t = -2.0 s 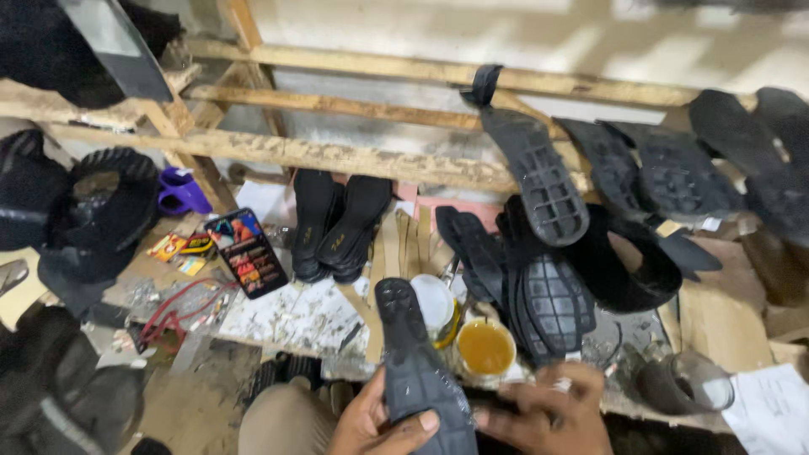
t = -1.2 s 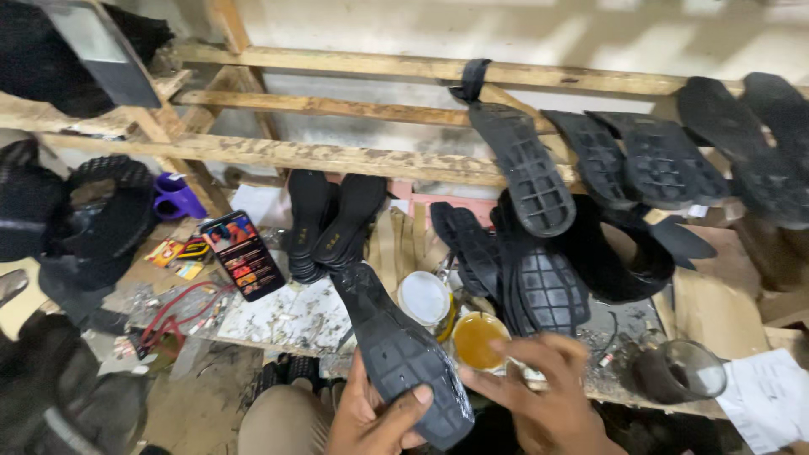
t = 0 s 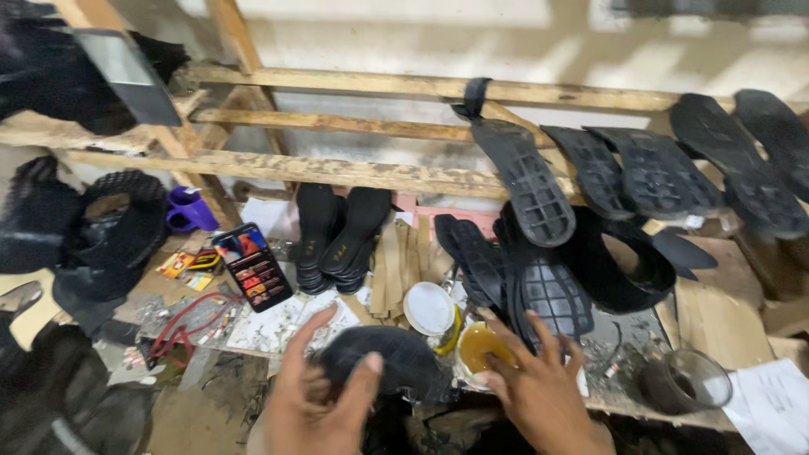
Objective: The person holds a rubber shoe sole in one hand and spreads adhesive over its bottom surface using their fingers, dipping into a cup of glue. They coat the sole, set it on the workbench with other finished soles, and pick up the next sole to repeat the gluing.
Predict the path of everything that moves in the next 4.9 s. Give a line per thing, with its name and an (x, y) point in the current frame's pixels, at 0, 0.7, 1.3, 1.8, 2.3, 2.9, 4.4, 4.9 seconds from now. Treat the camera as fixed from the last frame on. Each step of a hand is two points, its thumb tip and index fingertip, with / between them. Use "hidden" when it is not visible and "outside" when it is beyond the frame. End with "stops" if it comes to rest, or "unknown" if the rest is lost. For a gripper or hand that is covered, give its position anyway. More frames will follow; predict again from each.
black rubber shoe sole: (383, 361) (452, 421) (433, 389) (392, 384) (433, 402) (442, 403) (356, 367) (348, 360)
left hand: (371, 367)/(338, 317) (442, 408)/(443, 363) (438, 408)/(429, 351) (404, 393)/(392, 354) (431, 431)/(416, 363) (423, 418)/(431, 362) (269, 368)/(364, 314) (257, 342)/(341, 302)
right hand: (488, 385)/(491, 360) (503, 389)/(466, 381) (496, 390)/(469, 353) (504, 399)/(472, 363) (497, 405)/(463, 383) (503, 407)/(436, 395) (464, 427)/(473, 369) (479, 391)/(478, 373)

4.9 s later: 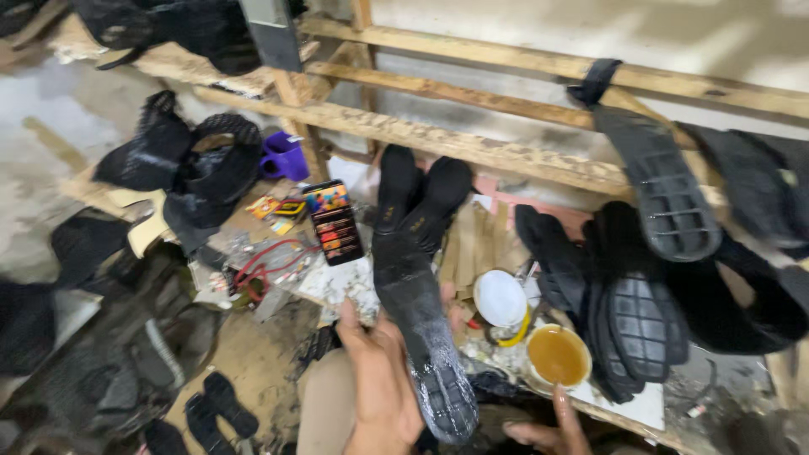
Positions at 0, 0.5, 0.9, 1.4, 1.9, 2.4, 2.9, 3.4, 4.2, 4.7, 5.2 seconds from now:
black rubber shoe sole: (422, 335) (146, 415) outside outside hidden hidden hidden hidden hidden hidden hidden
black rubber shoe sole: (642, 306) (642, 306) (642, 306) (642, 306) (642, 306) (642, 306) (678, 323) (619, 448) (484, 393) (491, 391) (509, 394)
left hand: (339, 298)/(423, 276) (61, 452)/(103, 432) outside outside outside (354, 352)/(357, 335) (512, 405)/(505, 381) outside/(580, 424) (466, 419)/(454, 370) (486, 401)/(489, 371) (499, 396)/(505, 360)
right hand: (532, 394)/(531, 375) (525, 368)/(513, 363) (496, 365)/(486, 354) (475, 378)/(468, 380) outside/(477, 400) (627, 365)/(692, 317) (696, 361)/(794, 329) (621, 381)/(647, 325) (578, 402)/(568, 373) (584, 424)/(567, 391) (560, 427)/(536, 397)

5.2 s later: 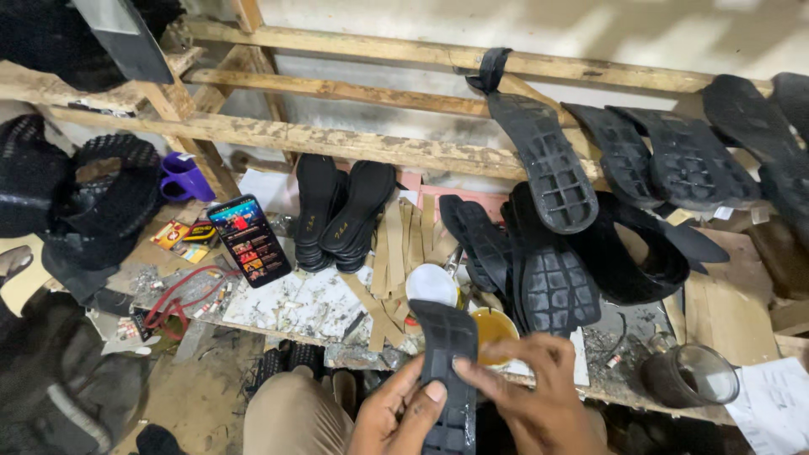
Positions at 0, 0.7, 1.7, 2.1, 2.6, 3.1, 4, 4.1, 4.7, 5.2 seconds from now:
black rubber shoe sole: (450, 382) (452, 376) (394, 273) (430, 382) (451, 400) (452, 379) (426, 387) (420, 378) (453, 388) (424, 384)
left hand: (436, 387)/(441, 350) (443, 388)/(437, 342) (376, 353)/(335, 295) (419, 344)/(396, 300) (445, 368)/(439, 323) (448, 398)/(432, 343) (429, 411)/(423, 366) (427, 408)/(420, 363) (450, 437)/(448, 369) (436, 421)/(426, 358)
right hand: (497, 404)/(469, 381) (507, 391)/(474, 368) (487, 386)/(486, 332) (505, 365)/(500, 359) (527, 389)/(484, 372) (504, 376)/(489, 337) (488, 379)/(487, 343) (495, 369)/(497, 345) (501, 393)/(474, 374) (499, 364)/(499, 344)

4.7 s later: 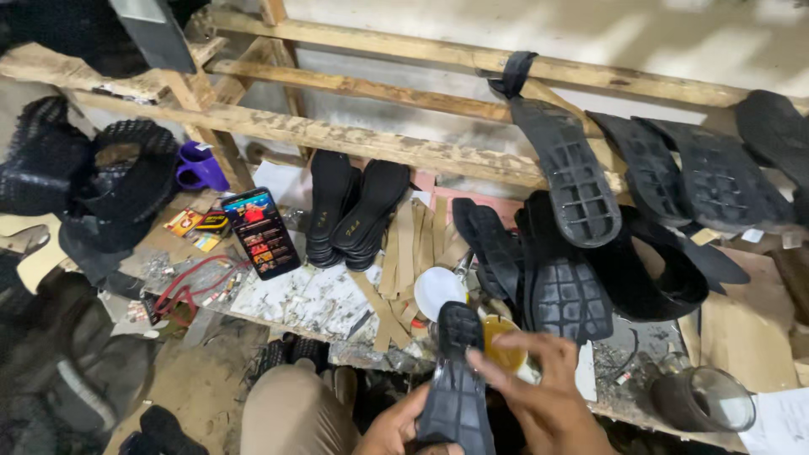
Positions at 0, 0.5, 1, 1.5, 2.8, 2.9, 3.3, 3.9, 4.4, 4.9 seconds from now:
black rubber shoe sole: (456, 394) (427, 388) (451, 378) (447, 376) (411, 273) (404, 275) (451, 392) (444, 368) (455, 381) (431, 368)
left hand: (451, 444)/(452, 374) (437, 426)/(430, 361) (460, 428)/(454, 355) (450, 405)/(440, 335) (410, 327)/(376, 267) (387, 319)/(352, 268) (456, 355)/(457, 322) (441, 317)/(440, 293) (448, 379)/(445, 320) (426, 354)/(421, 318)
right hand: (505, 404)/(479, 382) (504, 373)/(506, 353) (524, 388)/(497, 379) (506, 421)/(485, 399) (485, 381)/(486, 342) (491, 379)/(495, 346) (517, 379)/(495, 357) (485, 378)/(488, 322) (524, 348)/(482, 317) (510, 422)/(475, 393)

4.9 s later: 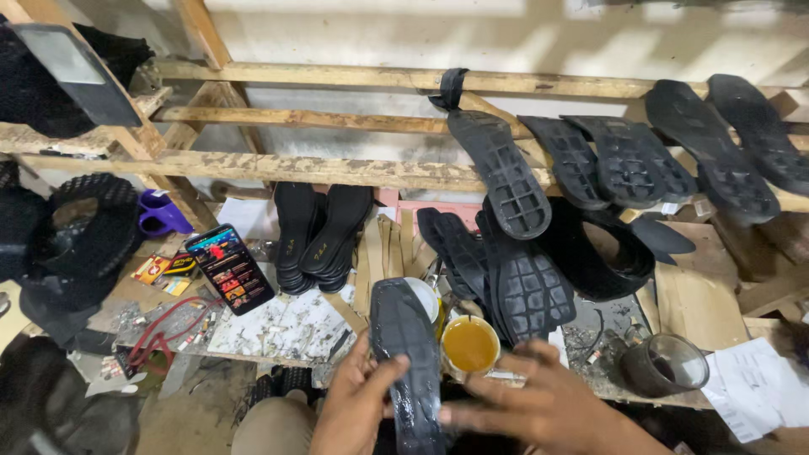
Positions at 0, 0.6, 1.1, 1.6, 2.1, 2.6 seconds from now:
black rubber shoe sole: (410, 373) (428, 386) (428, 389) (414, 378) (405, 362) (396, 385)
left hand: (402, 359)/(395, 326) (425, 408)/(411, 342) (419, 402)/(410, 338) (348, 372)/(416, 348) (335, 351)/(395, 325) (328, 373)/(388, 338)
right hand: (487, 411)/(451, 388) (486, 383)/(454, 357) (502, 379)/(429, 375) (473, 377)/(411, 377) (429, 426)/(385, 417) (433, 429)/(392, 400)

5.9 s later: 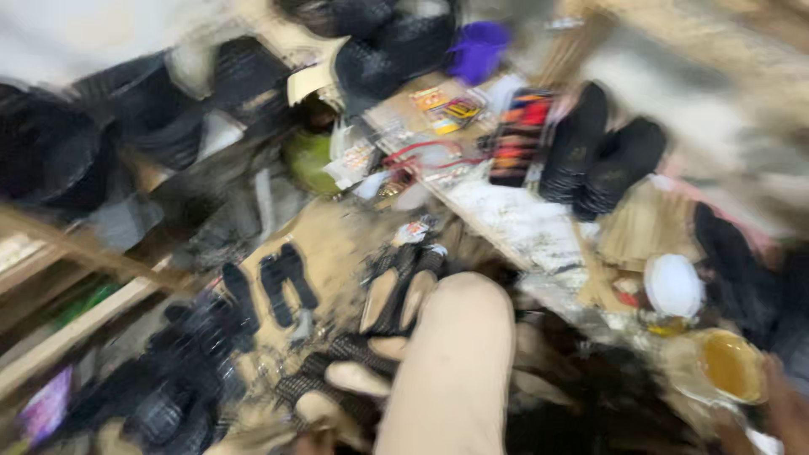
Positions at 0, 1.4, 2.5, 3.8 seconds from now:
black rubber shoe sole: hidden outside (653, 367) (763, 295)
left hand: (335, 404)/(324, 389) outside/(728, 417) (654, 370)/(655, 312) outside/(778, 221)

